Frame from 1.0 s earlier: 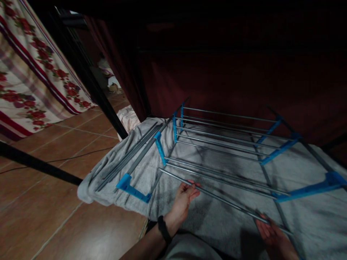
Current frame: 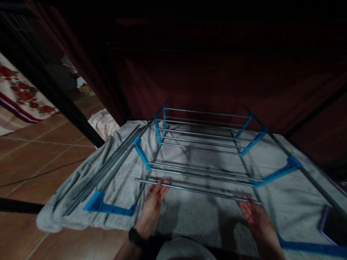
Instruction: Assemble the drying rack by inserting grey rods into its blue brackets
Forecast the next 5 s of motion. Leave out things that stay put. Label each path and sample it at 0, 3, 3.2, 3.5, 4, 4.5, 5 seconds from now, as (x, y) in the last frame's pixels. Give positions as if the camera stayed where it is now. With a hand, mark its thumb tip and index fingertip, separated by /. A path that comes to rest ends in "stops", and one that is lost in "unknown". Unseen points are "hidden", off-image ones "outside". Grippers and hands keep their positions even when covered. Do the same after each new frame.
grey metal rod: (198, 191) (208, 198) (210, 198) (212, 196) (207, 194) (206, 193) (206, 197)
left hand: (162, 182)/(159, 184) (166, 188)/(163, 190) (167, 187)/(164, 189) (169, 185)/(165, 188) (170, 183)/(165, 185) (171, 182)/(165, 186) (169, 187)/(164, 190)

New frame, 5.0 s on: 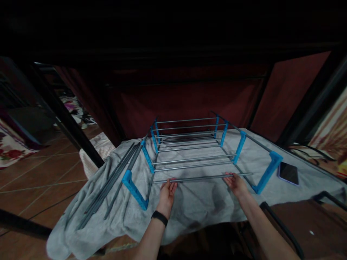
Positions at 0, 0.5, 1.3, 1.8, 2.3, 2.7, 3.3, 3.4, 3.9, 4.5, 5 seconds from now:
grey metal rod: (202, 178) (193, 178) (187, 164) (176, 154) (205, 154) (192, 168) (190, 176) (191, 175) (204, 174) (209, 175) (211, 174)
left hand: (172, 179)/(168, 182) (187, 175)/(184, 177) (197, 164)/(193, 163) (189, 157)/(184, 149) (192, 163)/(196, 159) (184, 172)/(188, 168) (181, 178)/(186, 176) (180, 178)/(184, 177) (173, 179)/(176, 180) (165, 181)/(169, 181) (166, 177)/(166, 173)
right hand: (230, 174)/(231, 174) (218, 179)/(219, 176) (224, 180)/(226, 176) (208, 179)/(207, 181) (216, 174)/(216, 173) (217, 172)/(217, 170) (221, 168)/(224, 169) (223, 169)/(226, 170) (235, 172)/(237, 170) unknown

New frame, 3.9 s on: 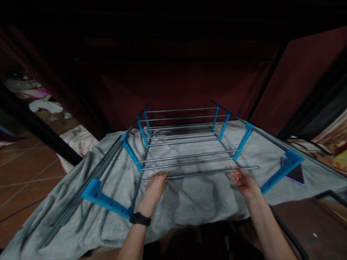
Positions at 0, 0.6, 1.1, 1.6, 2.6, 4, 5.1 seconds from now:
grey metal rod: (201, 173) (206, 173) (209, 173) (208, 170) (201, 170) (185, 172) (195, 171)
left hand: (164, 180)/(168, 180) (155, 182)/(160, 180) (156, 177)/(156, 173) (151, 172)/(149, 170) (162, 173)/(158, 171) (164, 175)/(163, 172) (157, 172)/(159, 170)

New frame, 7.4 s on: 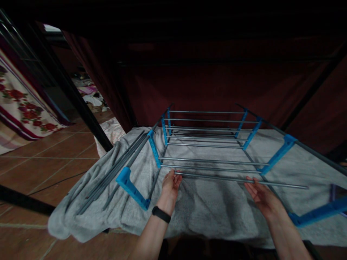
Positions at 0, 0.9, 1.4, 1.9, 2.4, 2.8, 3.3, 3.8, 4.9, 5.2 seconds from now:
grey metal rod: (237, 180) (234, 180) (224, 181) (220, 179) stops
left hand: (174, 171)/(173, 172) (184, 174)/(181, 174) (192, 177)/(188, 176) (188, 175)/(185, 176) (187, 176)/(184, 176) (191, 177)/(189, 176) (192, 178)/(190, 176) (192, 178)/(191, 177) (196, 178)/(193, 178) (195, 178)/(193, 178)
right hand: (252, 183)/(254, 181) (249, 183)/(251, 182) (240, 183)/(243, 181) (249, 182)/(250, 181) (258, 183)/(259, 182) (255, 183)/(256, 182) (255, 184)/(257, 182) (252, 182)/(253, 180) (247, 183)/(250, 182) (244, 181)/(246, 180)

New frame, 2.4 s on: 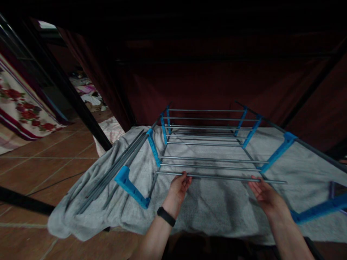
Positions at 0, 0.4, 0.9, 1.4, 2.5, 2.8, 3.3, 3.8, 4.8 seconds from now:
grey metal rod: (220, 178) (218, 178) (219, 178) (219, 178) (221, 178) (221, 179) (222, 179) (229, 179) (226, 178)
left hand: (186, 174)/(184, 175) (190, 175)/(188, 175) (191, 176)/(190, 175) (192, 176)/(191, 175) (195, 177)/(193, 176) (195, 177)/(193, 177) (196, 177)/(194, 177) (187, 175)/(187, 175) (167, 172)/(167, 170)
right hand: (257, 181)/(259, 180) (254, 181)/(256, 180) (255, 182)/(256, 180) (252, 180)/(252, 178) (247, 181)/(249, 180) (244, 179)/(246, 178) (244, 180)/(246, 179) (251, 180)/(252, 179) (264, 183)/(264, 180)

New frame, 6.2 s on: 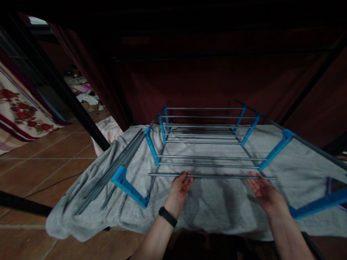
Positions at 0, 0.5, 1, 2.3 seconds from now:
left hand: (187, 175)/(184, 174) (188, 174)/(185, 173) (190, 172)/(187, 173) (198, 165)/(194, 165)
right hand: (257, 178)/(258, 176) (273, 184)/(278, 180) (275, 189)/(279, 182) (270, 191)/(275, 187)

